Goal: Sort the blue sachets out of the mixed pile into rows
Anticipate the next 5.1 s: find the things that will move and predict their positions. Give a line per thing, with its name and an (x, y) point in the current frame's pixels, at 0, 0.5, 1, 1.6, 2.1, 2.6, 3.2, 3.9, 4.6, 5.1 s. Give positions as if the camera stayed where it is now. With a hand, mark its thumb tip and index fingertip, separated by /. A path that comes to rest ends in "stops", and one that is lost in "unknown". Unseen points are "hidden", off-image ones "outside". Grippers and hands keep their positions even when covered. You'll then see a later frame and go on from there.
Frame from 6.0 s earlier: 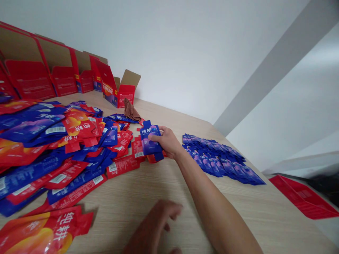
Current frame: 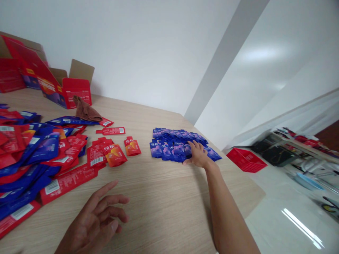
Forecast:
blue sachet: hidden hidden hidden hidden hidden hidden hidden hidden outside (56, 146)
right hand: (181, 164)/(186, 141) (174, 149)/(173, 143) (172, 154)/(171, 149) (171, 155)/(171, 154) (164, 153)/(165, 142) (149, 164)/(148, 151) (149, 166)/(146, 154) (148, 166)/(146, 155) (149, 165)/(147, 154) (137, 169)/(138, 157)

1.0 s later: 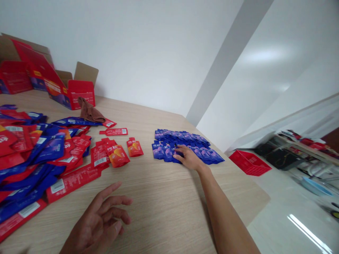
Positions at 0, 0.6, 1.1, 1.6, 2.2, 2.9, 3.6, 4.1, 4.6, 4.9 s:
blue sachet: hidden hidden hidden hidden hidden hidden hidden hidden (125, 174) (141, 156)
blue sachet: hidden hidden hidden hidden hidden hidden outside (65, 146) (106, 174) (109, 176)
blue sachet: hidden hidden hidden hidden hidden hidden hidden (69, 191) (103, 211) (106, 208)
left hand: (121, 208)/(117, 185) (121, 222)/(124, 194) (10, 187)/(32, 162) outside outside outside outside (92, 161)/(88, 147) (123, 179)/(118, 173) (120, 179)/(118, 174)
right hand: (174, 155)/(174, 151) (173, 156)/(173, 155) (167, 154)/(168, 143) (152, 165)/(151, 152) (151, 168)/(149, 155) (151, 167)/(148, 156) (152, 167)/(150, 156) (141, 169)/(141, 158) (134, 167)/(142, 171) (150, 154)/(155, 157)

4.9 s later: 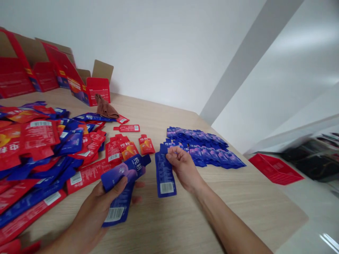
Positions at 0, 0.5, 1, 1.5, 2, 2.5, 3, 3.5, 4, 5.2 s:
blue sachet: hidden (150, 183) (149, 197) (183, 143) (173, 147) (175, 151) (175, 151) (175, 151) (175, 151) hidden
blue sachet: (122, 173) (118, 173) (117, 172) (118, 173) (122, 174) (122, 173) (130, 181) (130, 183) (189, 140) hidden
blue sachet: (119, 205) (118, 204) (118, 203) (120, 205) (122, 205) (121, 205) (123, 199) (122, 194) (127, 190) (112, 184)
left hand: (132, 178)/(130, 171) (133, 176)/(125, 169) (132, 175)/(123, 169) (132, 174)/(126, 170) (130, 173)/(127, 171) (130, 172)/(125, 167) (139, 189)/(131, 164) (141, 192)/(125, 164) (143, 195)/(133, 167) (106, 167)/(118, 162)
right hand: (163, 154)/(167, 157) (145, 179)/(144, 176) (151, 214)/(151, 194) (176, 144)/(183, 142) (171, 145)/(178, 143) (161, 146)/(168, 144) (108, 195)/(122, 172) (107, 207)/(129, 154) (183, 142)/(190, 140) (104, 206)/(115, 189)

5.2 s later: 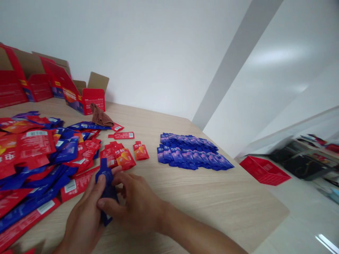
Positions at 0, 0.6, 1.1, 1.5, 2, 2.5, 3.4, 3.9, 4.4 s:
blue sachet: (106, 189) (111, 178) (177, 140) (186, 154) (183, 155) (184, 156) hidden hidden hidden
left hand: (101, 173)/(113, 168) (120, 178)/(111, 170) (127, 183)/(121, 182) (128, 189)/(122, 183) (128, 191)/(123, 184) (129, 191)/(121, 182) (127, 193)/(124, 185) (112, 225)/(121, 211) unknown
right hand: (99, 210)/(110, 193) (110, 198)/(118, 178) (175, 144)/(178, 143) (186, 152)/(189, 153) (180, 151)/(186, 152) (182, 165)/(186, 144) (170, 164)/(172, 145) (145, 183)/(144, 162) (145, 184)/(144, 164)

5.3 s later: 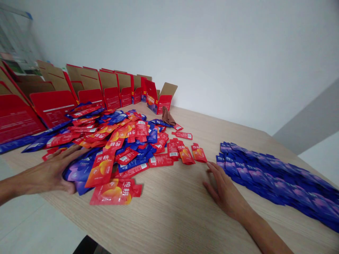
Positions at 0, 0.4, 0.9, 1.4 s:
bunch of blue sachets: (81, 170) (85, 163) (93, 160) (90, 160)
left hand: (81, 176)/(85, 150) (84, 159)/(90, 149) (89, 156)/(92, 145) (85, 155)/(97, 146)
right hand: (205, 181)/(205, 164) (205, 181)/(204, 163) (191, 176)/(189, 158) (90, 188)/(98, 154)

